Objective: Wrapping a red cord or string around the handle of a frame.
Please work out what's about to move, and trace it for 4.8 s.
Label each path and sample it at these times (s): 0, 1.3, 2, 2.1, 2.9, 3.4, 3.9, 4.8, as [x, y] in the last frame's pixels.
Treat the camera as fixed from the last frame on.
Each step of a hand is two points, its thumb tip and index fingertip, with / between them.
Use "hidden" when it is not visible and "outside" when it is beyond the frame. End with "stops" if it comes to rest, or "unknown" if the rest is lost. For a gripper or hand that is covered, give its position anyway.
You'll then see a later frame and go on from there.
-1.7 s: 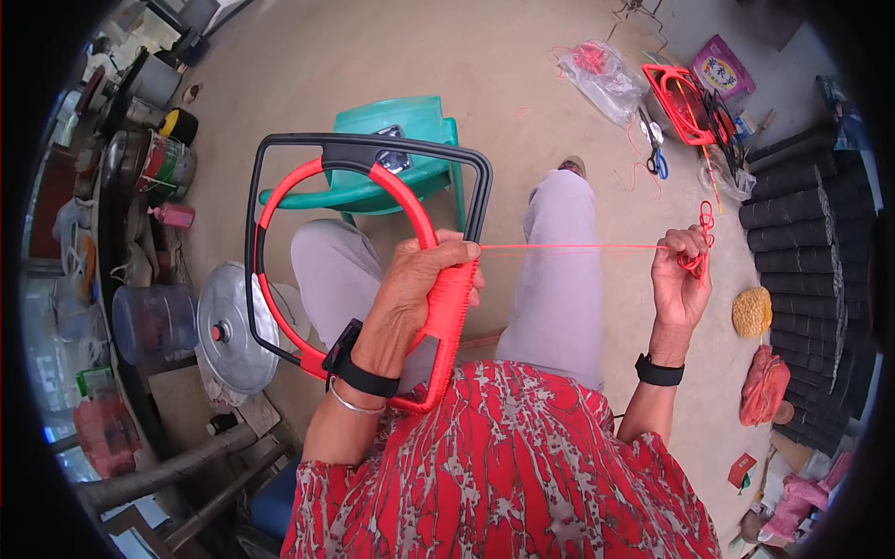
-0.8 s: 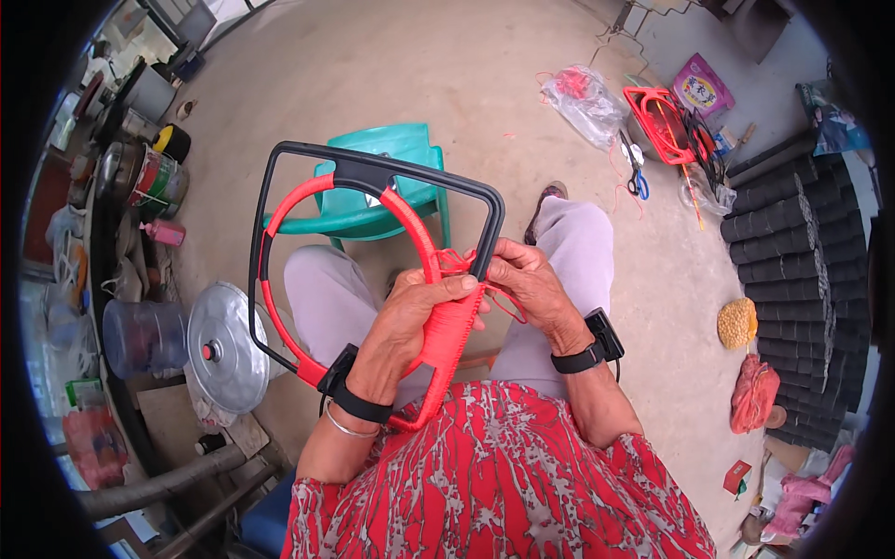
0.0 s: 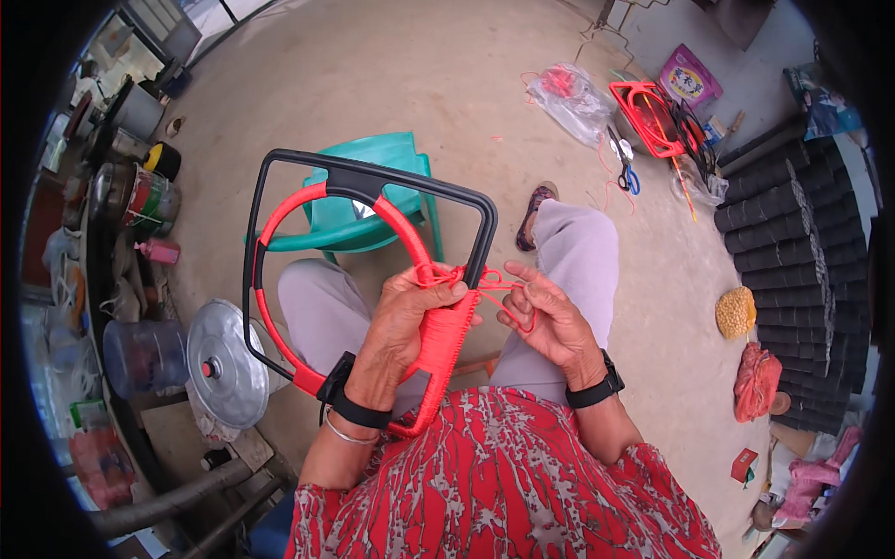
red cord bundle: [447, 278] [541, 259] [579, 362] [580, 363] [591, 252] [606, 245] [445, 254] [454, 268]
left hand: [462, 285]/[456, 271] [459, 286]/[455, 271] [458, 284]/[458, 288] [456, 286]/[456, 290] [457, 285]/[460, 293] [452, 285]/[456, 287] [454, 279]/[461, 262] [450, 264]/[450, 262]
right hand: [525, 292]/[496, 278] [556, 281]/[537, 254] [595, 361]/[587, 357] [596, 360]/[589, 357] [622, 251]/[616, 238] [628, 231]/[623, 218] [463, 256]/[456, 245] [485, 280]/[476, 269]

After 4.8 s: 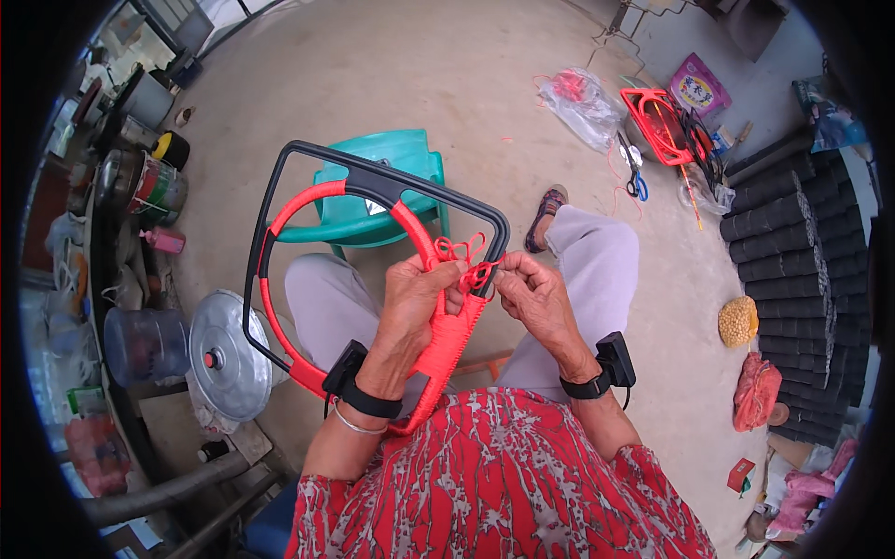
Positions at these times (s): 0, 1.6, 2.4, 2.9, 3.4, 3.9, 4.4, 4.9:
red cord bundle: [464, 266] [571, 342] [586, 357] [518, 245] [498, 255] [476, 262] [536, 249] [606, 257]
left hand: [461, 262]/[461, 259] [452, 276]/[468, 274] [466, 284]/[461, 287] [469, 298]/[465, 300] [476, 296]/[479, 291] [478, 294]/[477, 284] [467, 289]/[475, 269] [448, 295]/[447, 275]
right hand: [496, 278]/[487, 267] [574, 340]/[571, 341] [592, 368]/[589, 360] [522, 249]/[521, 241] [504, 260]/[497, 251] [498, 266]/[484, 252] [539, 252]/[535, 246] [610, 258]/[617, 250]

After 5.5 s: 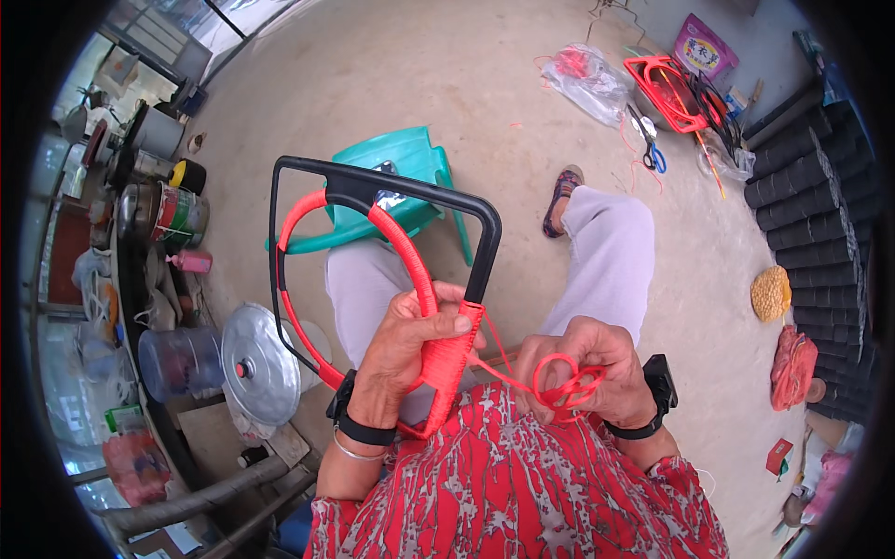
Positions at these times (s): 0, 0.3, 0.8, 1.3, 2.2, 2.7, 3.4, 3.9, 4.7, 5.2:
red cord bundle: [566, 386] [515, 398] [557, 260] [534, 241] [476, 266] [478, 258] [553, 310] [539, 347] [600, 282] [662, 269]
left hand: [466, 322]/[465, 296] [465, 310]/[459, 275] [458, 296]/[418, 246] [455, 290]/[433, 254] [472, 275]/[471, 264] [465, 269]/[473, 250] [469, 274]/[473, 270] [493, 283]/[489, 286] [487, 292]/[473, 290] [476, 288]/[466, 289]
right hand: [576, 397]/[559, 379] [519, 416]/[514, 389] [551, 262]/[560, 239] [535, 240]/[536, 238] [502, 265]/[488, 262] [490, 270]/[500, 267] [567, 325]/[567, 339] [545, 354]/[547, 370] [613, 291]/[601, 285] [680, 269]/[672, 263]

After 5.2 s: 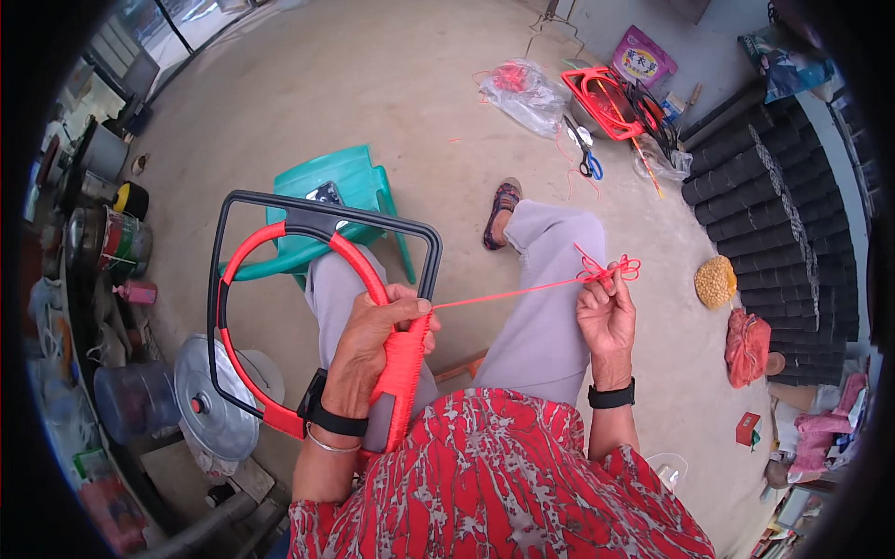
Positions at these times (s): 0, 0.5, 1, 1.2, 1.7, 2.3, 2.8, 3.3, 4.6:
red cord bundle: [606, 271] [668, 271] [551, 212] [423, 253] [421, 281] [427, 290] [529, 305] [620, 321] [736, 327]
left hand: [426, 304]/[417, 306] [408, 304]/[400, 305] [419, 309]/[411, 309] [414, 308]/[415, 302] [411, 293]/[414, 293] [419, 299]/[420, 301] [437, 330]/[436, 316] [419, 296]/[414, 289] [429, 299]/[425, 297]
right hand: [623, 270]/[615, 265] [681, 268]/[674, 263] [557, 209]/[546, 204] [447, 255]/[439, 237] [440, 279]/[435, 272] [432, 298]/[426, 303] [542, 314]/[540, 309] [636, 311]/[625, 327] [760, 328]/[742, 294]

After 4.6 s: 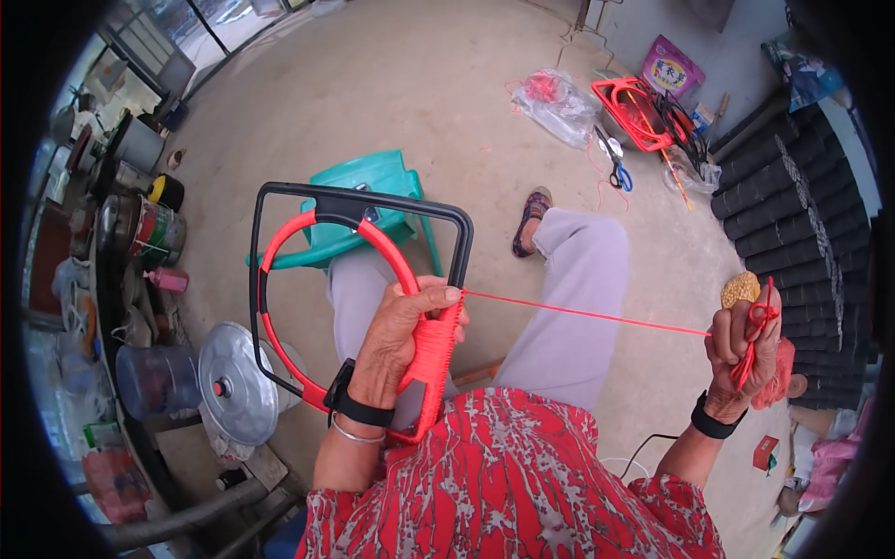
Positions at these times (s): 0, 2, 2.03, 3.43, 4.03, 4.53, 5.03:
red cord bundle: [752, 328] [454, 265] [452, 263] [464, 286] [539, 331] [661, 288] [583, 328]
left hand: [456, 292]/[452, 291] [452, 280]/[453, 284] [450, 279]/[452, 284] [457, 293]/[464, 285] [462, 309]/[462, 294] [440, 295]/[439, 280] [447, 283]/[454, 280]
right hand: [776, 329]/[758, 295] [521, 305]/[507, 317] [514, 316]/[502, 329] [479, 292]/[487, 288] [552, 342]/[557, 342] [661, 288]/[646, 282] [599, 332]/[596, 343]

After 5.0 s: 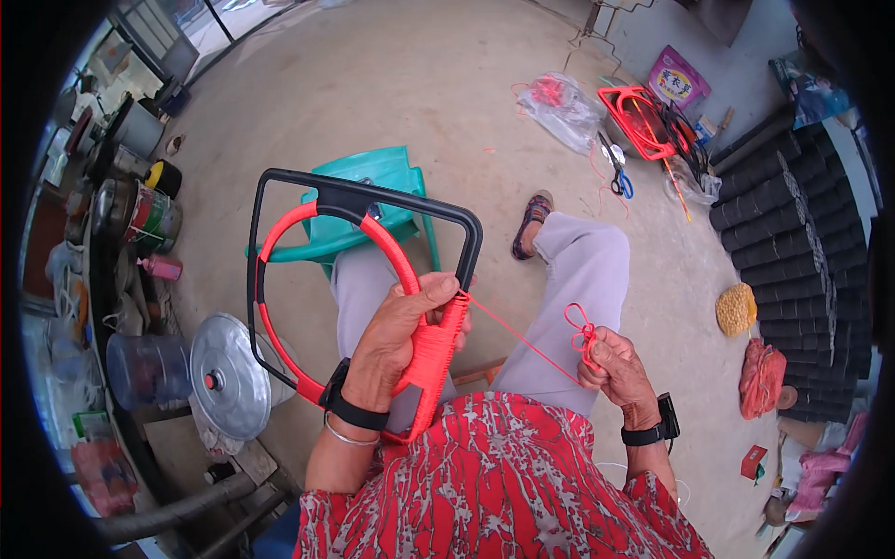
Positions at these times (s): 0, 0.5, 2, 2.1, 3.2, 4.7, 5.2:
red cord bundle: [585, 335] [617, 311] [459, 276] [462, 277] [515, 293] [648, 303] [614, 267]
left hand: [453, 286]/[459, 283] [451, 298]/[449, 302] [459, 274]/[466, 280] [458, 272]/[464, 280] [473, 316]/[477, 302] [468, 293]/[464, 304] [476, 300]/[476, 303]
right hand: [600, 340]/[596, 351] [625, 319]/[621, 329] [477, 287]/[478, 265] [476, 285]/[478, 261] [526, 303]/[521, 294] [664, 292]/[647, 307] [613, 276]/[603, 273]

